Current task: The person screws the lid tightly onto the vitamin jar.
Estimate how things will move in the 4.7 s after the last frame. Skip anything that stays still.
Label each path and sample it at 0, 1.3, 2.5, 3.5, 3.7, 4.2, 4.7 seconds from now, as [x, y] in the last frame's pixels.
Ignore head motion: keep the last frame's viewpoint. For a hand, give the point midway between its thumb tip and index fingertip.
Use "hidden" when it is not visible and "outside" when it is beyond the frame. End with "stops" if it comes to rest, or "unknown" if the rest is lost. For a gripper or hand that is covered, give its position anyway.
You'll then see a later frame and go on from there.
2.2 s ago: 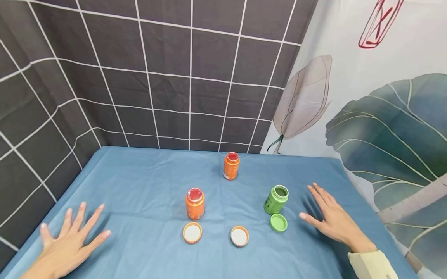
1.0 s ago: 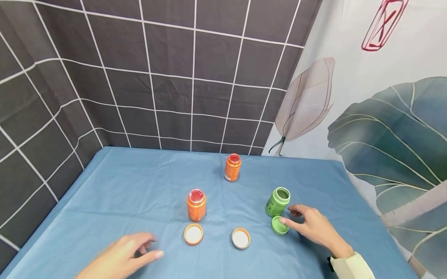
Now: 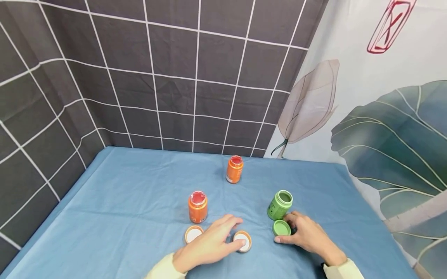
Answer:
green jar lid: [281, 229] [282, 227] [285, 226] [290, 210] [291, 204] [286, 196] [283, 196]
left hand: [248, 234] [279, 214] [283, 202] [281, 204] stops
right hand: [281, 232] [282, 232] [284, 227] [288, 211] [292, 205] [287, 196] [285, 197]

